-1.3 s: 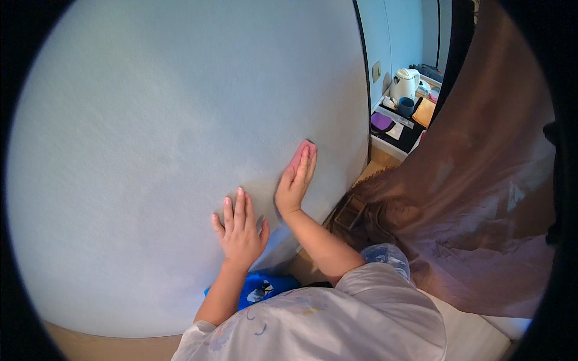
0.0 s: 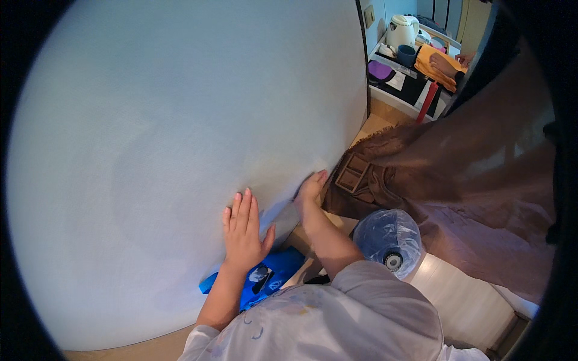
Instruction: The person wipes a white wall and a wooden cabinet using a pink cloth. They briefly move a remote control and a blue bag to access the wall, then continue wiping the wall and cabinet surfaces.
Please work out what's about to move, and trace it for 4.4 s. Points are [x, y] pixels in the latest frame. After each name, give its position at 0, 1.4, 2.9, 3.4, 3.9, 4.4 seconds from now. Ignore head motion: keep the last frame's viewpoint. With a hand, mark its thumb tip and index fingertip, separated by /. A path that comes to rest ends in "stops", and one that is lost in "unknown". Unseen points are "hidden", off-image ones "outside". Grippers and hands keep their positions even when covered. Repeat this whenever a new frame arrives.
pink cleaning cloth: [313, 180] [200, 121] [51, 193] [70, 258] [99, 298] [103, 311]
left hand: [268, 226]/[251, 196] [184, 263]/[146, 255] [157, 283]/[131, 286] [155, 287]/[127, 290] [157, 302]/[128, 306] [155, 325]/[137, 327]
right hand: [315, 171]/[326, 168] [188, 153]/[191, 106] [75, 212]/[38, 198] [91, 264]/[59, 264] [115, 301]/[93, 307] [119, 314]/[103, 322]

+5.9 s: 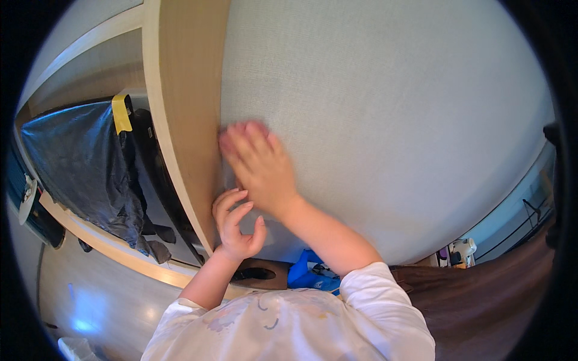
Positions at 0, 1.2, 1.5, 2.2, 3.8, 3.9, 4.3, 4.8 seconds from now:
pink cleaning cloth: [243, 140] [313, 189] [383, 154] [389, 192] [427, 205] [424, 209] [428, 201] [409, 235]
left hand: [259, 218]/[251, 203] [287, 210]/[284, 193] [302, 209]/[303, 191] [339, 214]/[337, 185] [368, 231]/[381, 212] [368, 232]/[381, 213] unknown
right hand: [239, 171]/[228, 144] [305, 207]/[294, 192] [358, 174]/[364, 149] [370, 204]/[377, 186] [413, 204]/[434, 196] [410, 209]/[431, 202] [415, 205]/[434, 198] [400, 230]/[413, 230]

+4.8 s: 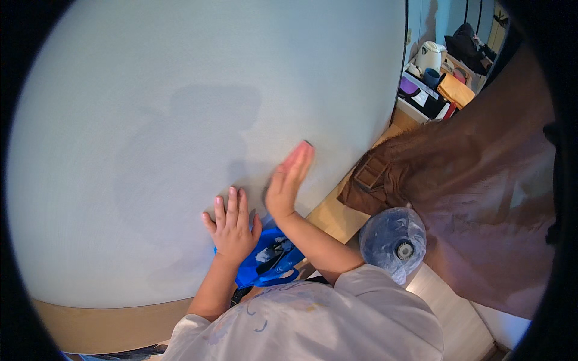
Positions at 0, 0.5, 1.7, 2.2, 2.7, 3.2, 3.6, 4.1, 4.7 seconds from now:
pink cleaning cloth: [297, 157] [305, 182] [318, 185] [293, 194] [302, 212] [277, 213] [266, 237] [273, 227] [245, 242]
left hand: [254, 215]/[239, 191] [264, 230]/[255, 204] [281, 241]/[282, 216] [285, 262]/[284, 246] [271, 280]/[271, 262] [282, 282]/[280, 266] [283, 270]/[276, 252] [270, 285]/[262, 267] [269, 287]/[263, 271]
right hand: [275, 168]/[297, 144] [294, 185]/[314, 171] [310, 189]/[324, 177] [287, 201]/[303, 188] [302, 208]/[309, 206] [268, 218]/[290, 202] [259, 242]/[277, 226] [268, 233]/[282, 219] [239, 257]/[228, 252]

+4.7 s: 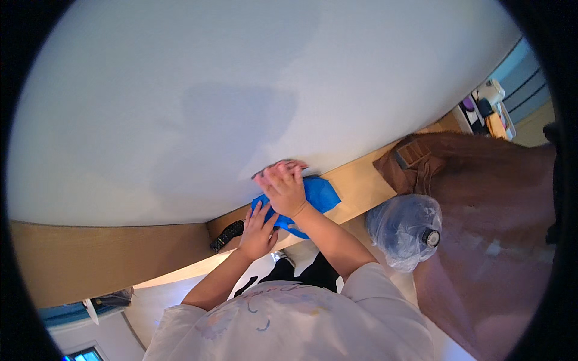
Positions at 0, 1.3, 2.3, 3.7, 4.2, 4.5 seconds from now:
pink cleaning cloth: [278, 171] [241, 200] [173, 200] [51, 171] [44, 138] [121, 192]
left hand: [276, 233]/[277, 212] [273, 237]/[275, 228] [206, 250]/[204, 248] [158, 266]/[154, 268] [135, 248]/[131, 252] [127, 243]/[118, 244]
right hand: [262, 187]/[252, 176] [246, 213]/[232, 211] [184, 223]/[167, 216] [76, 206]/[53, 193] [69, 184]/[47, 173] [133, 213]/[112, 211]

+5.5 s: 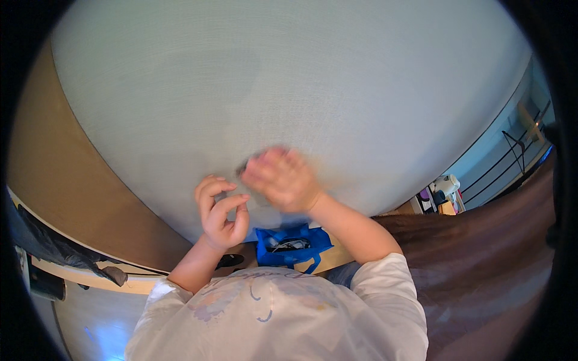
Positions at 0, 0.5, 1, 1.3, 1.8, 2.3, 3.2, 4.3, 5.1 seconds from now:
pink cleaning cloth: [266, 163] [331, 131] [370, 112] [317, 182] [342, 172] [410, 132] [437, 137] [446, 104] [305, 63]
left hand: [238, 203]/[244, 197] [270, 200]/[277, 193] [295, 193]/[297, 163] [308, 191]/[304, 157] [337, 192]/[333, 160] [343, 183]/[341, 157] [335, 181]/[335, 156] [337, 191]/[341, 163] [272, 190]/[279, 176]
right hand: [267, 187]/[248, 174] [315, 162]/[301, 149] [352, 142]/[343, 126] [320, 195]/[308, 188] [340, 187]/[334, 177] [390, 148]/[394, 132] [417, 139]/[437, 127] [424, 110]/[443, 92] [291, 103]/[287, 65]

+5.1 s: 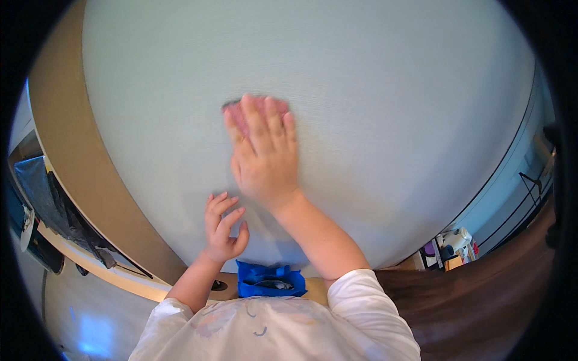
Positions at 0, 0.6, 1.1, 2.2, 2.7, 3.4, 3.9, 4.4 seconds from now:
pink cleaning cloth: [256, 115] [157, 115] [123, 114] [105, 225] [117, 224] [112, 189] [139, 231] [175, 265]
left hand: [239, 223]/[242, 210] [168, 240]/[163, 229] [134, 252]/[126, 241] [112, 260]/[97, 251] [119, 261]/[103, 253] [145, 278]/[134, 273] [158, 280]/[153, 278] [163, 277]/[166, 278]
right hand: [246, 149]/[236, 118] [153, 144]/[139, 121] [122, 139]/[112, 120] [106, 238]/[89, 223] [117, 241]/[100, 230] [114, 206]/[108, 177] [138, 247]/[138, 225] [169, 269]/[173, 257]

